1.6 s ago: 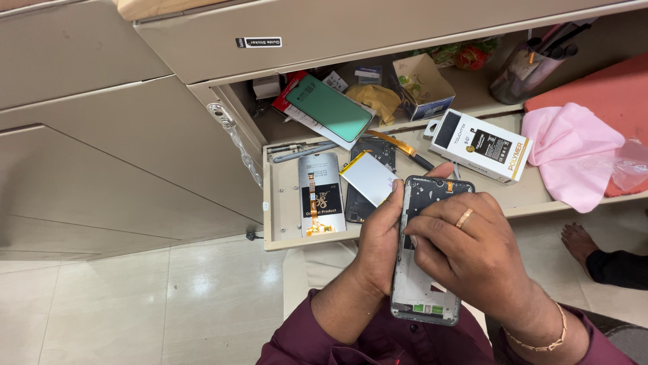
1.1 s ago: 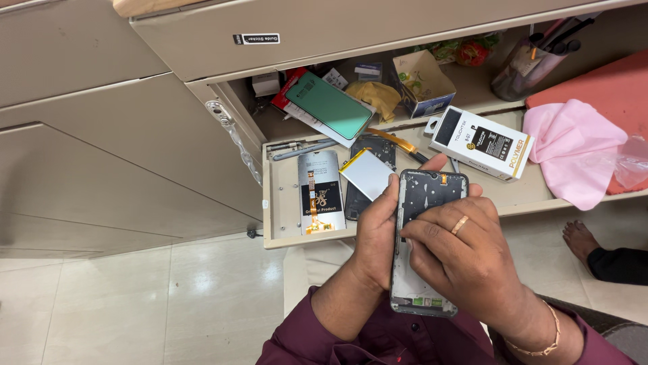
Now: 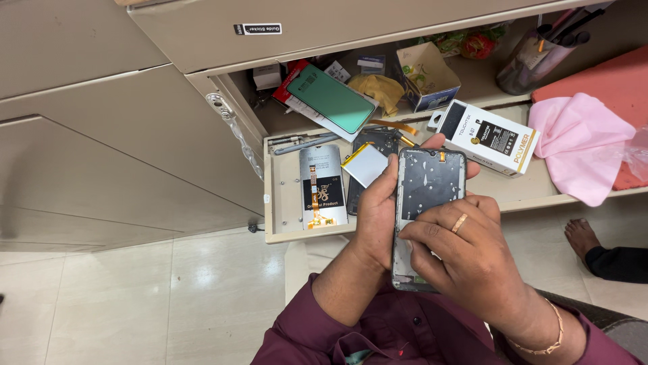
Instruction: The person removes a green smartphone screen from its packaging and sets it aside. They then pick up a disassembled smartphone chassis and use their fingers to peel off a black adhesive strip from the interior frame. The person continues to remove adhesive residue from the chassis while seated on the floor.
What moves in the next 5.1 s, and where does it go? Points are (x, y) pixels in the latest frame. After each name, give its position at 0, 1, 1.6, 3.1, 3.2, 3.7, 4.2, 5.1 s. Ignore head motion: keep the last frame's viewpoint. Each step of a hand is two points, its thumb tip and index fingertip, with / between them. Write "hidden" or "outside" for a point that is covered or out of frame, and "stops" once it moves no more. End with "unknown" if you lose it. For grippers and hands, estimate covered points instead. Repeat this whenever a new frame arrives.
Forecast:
disassembled smartphone chassis: (429, 220) (428, 195) (436, 238) (445, 234) (445, 234) (446, 234) (446, 234) (437, 223)
left hand: (388, 152)/(440, 145) (390, 129)/(443, 122) (408, 182)/(447, 190) (414, 186)/(452, 191) (414, 187)/(450, 191) (413, 186)/(449, 193) (411, 184)/(447, 190) (400, 181)/(438, 181)
right hand: (411, 249)/(408, 235) (415, 268)/(409, 255) (438, 199)/(442, 175) (443, 182)/(447, 173) (444, 184)/(445, 173) (437, 204)/(437, 191) (436, 202)/(437, 190) (418, 230)/(416, 215)

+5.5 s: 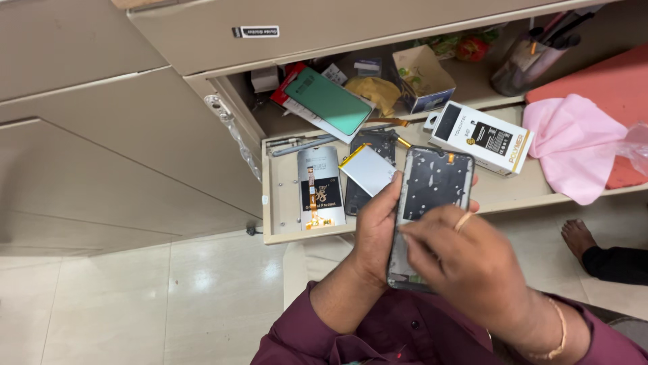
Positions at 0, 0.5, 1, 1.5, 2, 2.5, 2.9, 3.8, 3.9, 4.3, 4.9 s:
disassembled smartphone chassis: (431, 219) (432, 212) (428, 203) (424, 201) (439, 221) (440, 226) (434, 210) (432, 210) (429, 208) (452, 239) (444, 239)
left hand: (395, 169)/(452, 171) (398, 163)/(452, 168) (393, 153)/(447, 156) (392, 149)/(446, 153) (409, 169)/(445, 173) (410, 177)/(444, 178) (398, 163)/(440, 171) (395, 165)/(439, 166) (391, 162)/(444, 165) (411, 179)/(480, 185) (415, 182)/(461, 177)
right hand: (407, 238)/(406, 223) (412, 231)/(414, 219) (400, 252)/(406, 245) (391, 277)/(394, 269) (438, 163)/(441, 151) (445, 161)/(446, 151) (418, 210)/(418, 195) (412, 242)/(414, 235) (409, 276)/(401, 256) (521, 234)/(526, 228) (463, 171)/(471, 160)

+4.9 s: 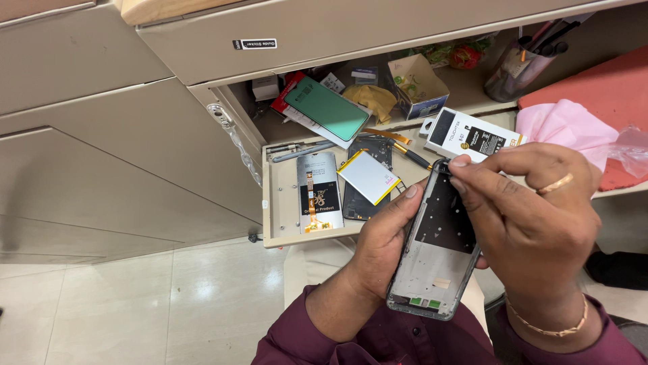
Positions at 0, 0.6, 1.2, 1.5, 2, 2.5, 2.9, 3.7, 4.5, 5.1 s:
disassembled smartphone chassis: (439, 242) (435, 240) (426, 222) (425, 229) (426, 222) (429, 224) (428, 230) (432, 233) stops
left hand: (411, 188)/(455, 182) (414, 180)/(453, 179) (400, 174)/(440, 177) (407, 174)/(440, 176) (400, 173)/(438, 176) (402, 178)/(443, 175) (405, 178)/(447, 184) (414, 183)/(454, 188) (414, 184)/(452, 172) (412, 183)/(450, 167)
right hand: (455, 176)/(462, 166) (443, 195)/(448, 181) (410, 242)/(404, 230) (428, 195)/(429, 185) (412, 223)/(412, 217) (413, 220)/(413, 217) (444, 193)/(444, 176) (447, 191)/(452, 189) (445, 208)/(442, 195) (439, 214)/(436, 206)

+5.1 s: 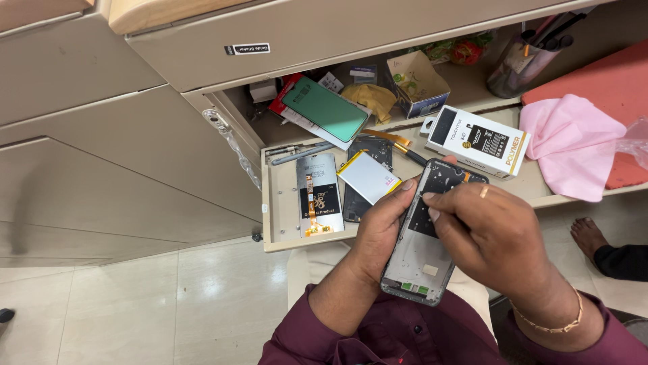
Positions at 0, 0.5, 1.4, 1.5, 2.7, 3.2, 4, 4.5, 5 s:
disassembled smartphone chassis: (432, 233) (431, 232) (432, 229) (432, 230) (428, 224) (424, 223) (428, 221) (424, 224) (424, 229)
left hand: (409, 182)/(448, 166) (408, 183)/(446, 166) (407, 181)/(448, 164) (408, 182)/(448, 164) (400, 177)/(436, 160) (395, 175)/(434, 157) (396, 176)/(435, 157) (397, 175)/(433, 157) (401, 184)/(438, 176)
right hand: (436, 215)/(434, 207) (434, 218)/(429, 210) (432, 222)/(427, 213) (434, 221)/(428, 212) (423, 237)/(413, 227) (414, 256)/(406, 249) (420, 235)/(413, 227) (414, 246)/(406, 238) (433, 185)/(438, 183)

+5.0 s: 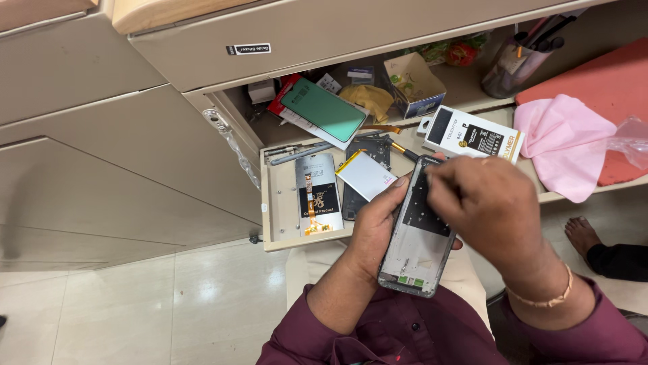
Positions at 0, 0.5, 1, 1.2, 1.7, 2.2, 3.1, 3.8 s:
disassembled smartphone chassis: (423, 227) (422, 223) (425, 224) (423, 225) (423, 225) (424, 221) (425, 211) (454, 231)
left hand: (400, 183)/(437, 174) (399, 177)/(430, 170) (401, 175)/(433, 174) (403, 179)/(442, 185) (400, 177)/(432, 180) (396, 175)/(429, 177) (401, 167)/(433, 158) (430, 174)/(463, 178)
right hand: (432, 183)/(437, 181) (416, 207)/(422, 207) (410, 223)/(419, 222) (439, 166)/(445, 166) (429, 174)/(439, 174) (403, 237)/(401, 222) (408, 232)/(412, 227) (486, 197)/(488, 187)

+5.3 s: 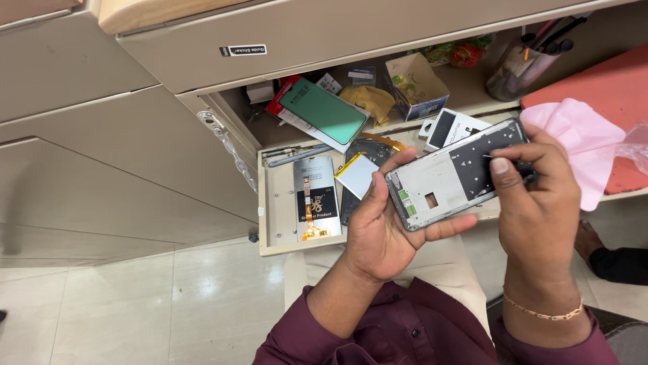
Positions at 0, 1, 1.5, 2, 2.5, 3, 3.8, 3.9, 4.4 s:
disassembled smartphone chassis: (459, 174) (455, 154) (451, 155) (464, 166) (469, 182) (469, 188) (466, 197) stops
small thin metal scraping tool: (489, 156) (404, 182) hidden hidden hidden hidden hidden hidden hidden
left hand: (370, 169)/(413, 150) (380, 184)/(413, 160) (382, 188)/(413, 166) (389, 185)/(428, 161) (397, 185)/(432, 163) (393, 185)/(433, 169) stops
right hand: (493, 159)/(500, 153) (412, 187)/(417, 180) (406, 193)/(411, 185) (419, 201)/(417, 192) (420, 199)/(419, 186) (417, 207)/(416, 195) (419, 202)/(419, 192) (419, 203)/(419, 192) (420, 208)/(416, 199)

